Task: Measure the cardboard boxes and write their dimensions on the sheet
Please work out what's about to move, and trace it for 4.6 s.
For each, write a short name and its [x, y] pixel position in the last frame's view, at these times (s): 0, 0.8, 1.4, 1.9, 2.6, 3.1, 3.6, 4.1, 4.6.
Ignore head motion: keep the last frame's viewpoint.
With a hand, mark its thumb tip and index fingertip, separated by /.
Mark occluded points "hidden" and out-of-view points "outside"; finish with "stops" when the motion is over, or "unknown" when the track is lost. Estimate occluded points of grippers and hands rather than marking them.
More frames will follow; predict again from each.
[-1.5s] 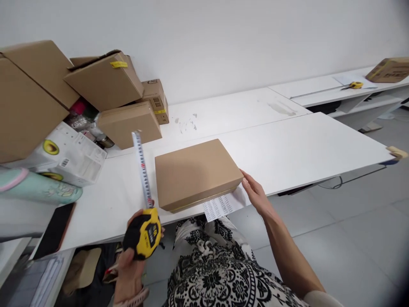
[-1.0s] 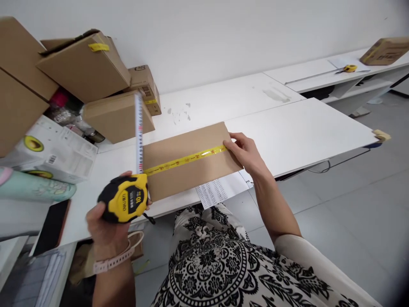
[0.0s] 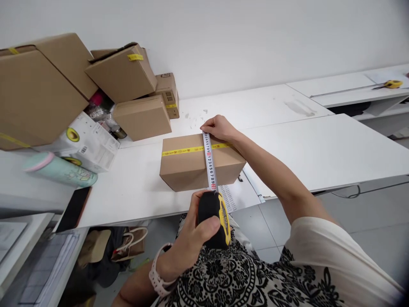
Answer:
yellow and black tape measure: [215, 220] [219, 223] [220, 224] [220, 224] [140, 201] [151, 175] [158, 173] [173, 134] [184, 130]
cardboard box with yellow tape strip: [201, 161] [201, 161] [201, 161] [201, 161] [202, 159] [193, 128] [190, 137] stops
black and white pen: [240, 178] [240, 178] [240, 178] [240, 178] [240, 178] [240, 178] [240, 178] [238, 166] [236, 160]
left hand: [218, 216]/[215, 197] [223, 218]/[220, 198] [226, 218]/[220, 197] [224, 220]/[219, 197] [125, 200]/[145, 181] [145, 182]/[153, 161] [155, 170]/[160, 164] [181, 143]/[175, 122] [196, 139]/[190, 120]
right hand: [200, 129]/[204, 134] [199, 133]/[208, 137] [198, 133]/[208, 136] [199, 133]/[208, 137] [245, 149]/[233, 145] [225, 146]/[223, 128] [218, 152]/[220, 137] [238, 165]/[237, 161] [233, 165]/[233, 165]

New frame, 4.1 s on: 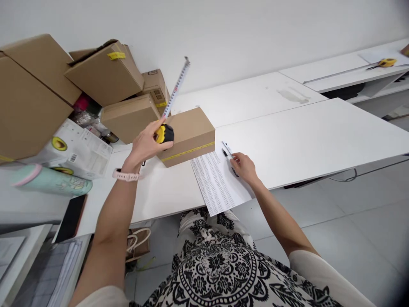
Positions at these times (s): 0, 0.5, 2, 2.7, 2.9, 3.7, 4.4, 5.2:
yellow and black tape measure: [164, 134] [175, 130] [168, 132] stops
black and white pen: [229, 162] [227, 156] [230, 147] stops
left hand: [171, 143]/[163, 122] [186, 138]/[178, 119] [226, 184]/[224, 172] stops
right hand: [233, 160]/[231, 156] [227, 160]/[228, 160] [220, 158]/[225, 160] stops

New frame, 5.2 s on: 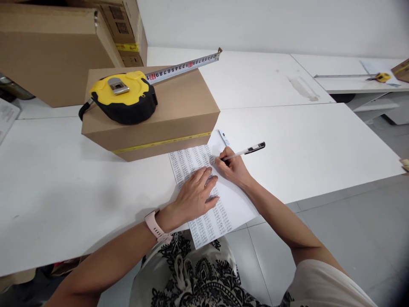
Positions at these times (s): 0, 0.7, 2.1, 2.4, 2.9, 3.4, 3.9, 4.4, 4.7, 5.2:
yellow and black tape measure: [123, 97] [123, 97] [123, 97] [123, 97] [123, 97] [123, 97] [123, 97] [129, 99] [130, 94] [46, 80]
black and white pen: [243, 153] [244, 152] [244, 151] [245, 150] [245, 151] [244, 150] [224, 170] [219, 166] stops
left hand: [217, 196]/[217, 179] [218, 196]/[216, 178] [218, 196]/[217, 179] [217, 196]/[216, 178] [218, 196]/[218, 179] [218, 196]/[217, 179] [214, 186]/[217, 178] [147, 122]/[99, 73] [148, 112]/[104, 72] outside/[30, 54]
right hand: [214, 160]/[221, 162] [216, 159]/[222, 161] [217, 159]/[223, 161] [217, 159]/[223, 161] [217, 158]/[223, 160] [217, 158]/[223, 161] [229, 157]/[215, 150] [227, 153]/[217, 147] [225, 152]/[216, 149] [252, 95]/[243, 86]

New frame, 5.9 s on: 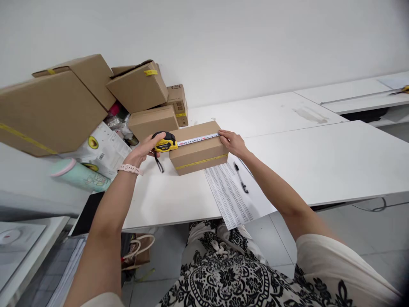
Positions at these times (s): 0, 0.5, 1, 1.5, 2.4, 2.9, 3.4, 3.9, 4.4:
yellow and black tape measure: [165, 142] [147, 152] [144, 159] [144, 157] [144, 156] [144, 157] [188, 204] [203, 198] [216, 190]
left hand: [166, 134]/[165, 139] [148, 145]/[150, 150] [142, 150]/[146, 156] [143, 150]/[146, 156] [143, 149]/[146, 153] [146, 153]/[146, 155] [173, 197]/[190, 196] [200, 185]/[213, 199] [213, 177]/[228, 193]
right hand: [222, 137]/[216, 134] [221, 137]/[215, 134] [222, 138]/[214, 135] [222, 138]/[214, 134] [221, 139]/[226, 121] [219, 139]/[221, 124] [214, 148]/[212, 142] [212, 130]/[206, 128] [198, 130]/[193, 128]

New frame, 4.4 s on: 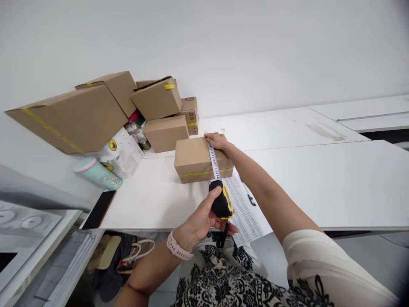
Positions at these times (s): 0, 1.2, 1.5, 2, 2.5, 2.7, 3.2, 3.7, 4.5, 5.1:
yellow and black tape measure: [221, 200] [178, 183] [171, 168] [152, 166] [139, 164] [148, 165] [200, 216] [209, 224] [212, 234] [207, 235]
cardboard box with yellow tape strip: [203, 159] [203, 155] [191, 160] [188, 159] [193, 157] [197, 163] stops
printed paper sheet: [246, 211] [246, 211] [246, 211] [242, 202] [243, 208] stops
left hand: [219, 185]/[232, 203] [180, 184]/[180, 175] [170, 176]/[173, 159] [151, 170]/[155, 159] [130, 170]/[144, 152] [140, 164]/[153, 155] [194, 204]/[211, 208] [204, 212]/[219, 220] [204, 221]/[222, 232] [200, 221]/[219, 232]
right hand: [207, 139]/[203, 137] [231, 171]/[222, 160] [223, 159]/[217, 149] [217, 186]/[214, 175] [227, 166]/[224, 150] [227, 163]/[228, 150] [217, 134]/[212, 129] [200, 137]/[199, 142] [201, 142]/[202, 143] [201, 142]/[203, 144]

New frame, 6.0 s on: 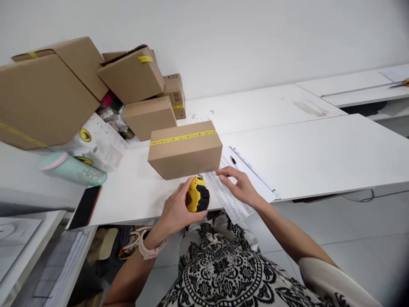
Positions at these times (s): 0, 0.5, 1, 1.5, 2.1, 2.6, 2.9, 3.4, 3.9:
yellow and black tape measure: [197, 195] [138, 176] [144, 159] [155, 164] [165, 143] [198, 126] [202, 131] stops
cardboard box with yellow tape strip: [185, 150] [185, 149] [191, 143] [198, 150] [211, 139] stops
printed paper sheet: [238, 188] [238, 188] [238, 188] [239, 187] [222, 190] [221, 190] [221, 190] [223, 187] [226, 189]
black and white pen: [235, 163] [235, 163] [235, 163] [235, 163] [235, 163] [240, 177] [247, 178] [243, 156] [228, 152]
left hand: [204, 210]/[197, 178] [142, 183]/[137, 164] [136, 159]/[143, 147] [152, 158]/[156, 154] [171, 144]/[169, 135] [202, 137]/[199, 118] [211, 148]/[211, 131] [231, 219]/[231, 193] [238, 193]/[229, 176]
right hand: [221, 177]/[214, 174] [220, 163]/[221, 150] [217, 130]/[220, 135] [246, 155]/[246, 152] [231, 169]/[230, 163] [235, 176]/[234, 172] [242, 180]/[235, 176] [246, 165]/[238, 167] [227, 163]/[229, 163]

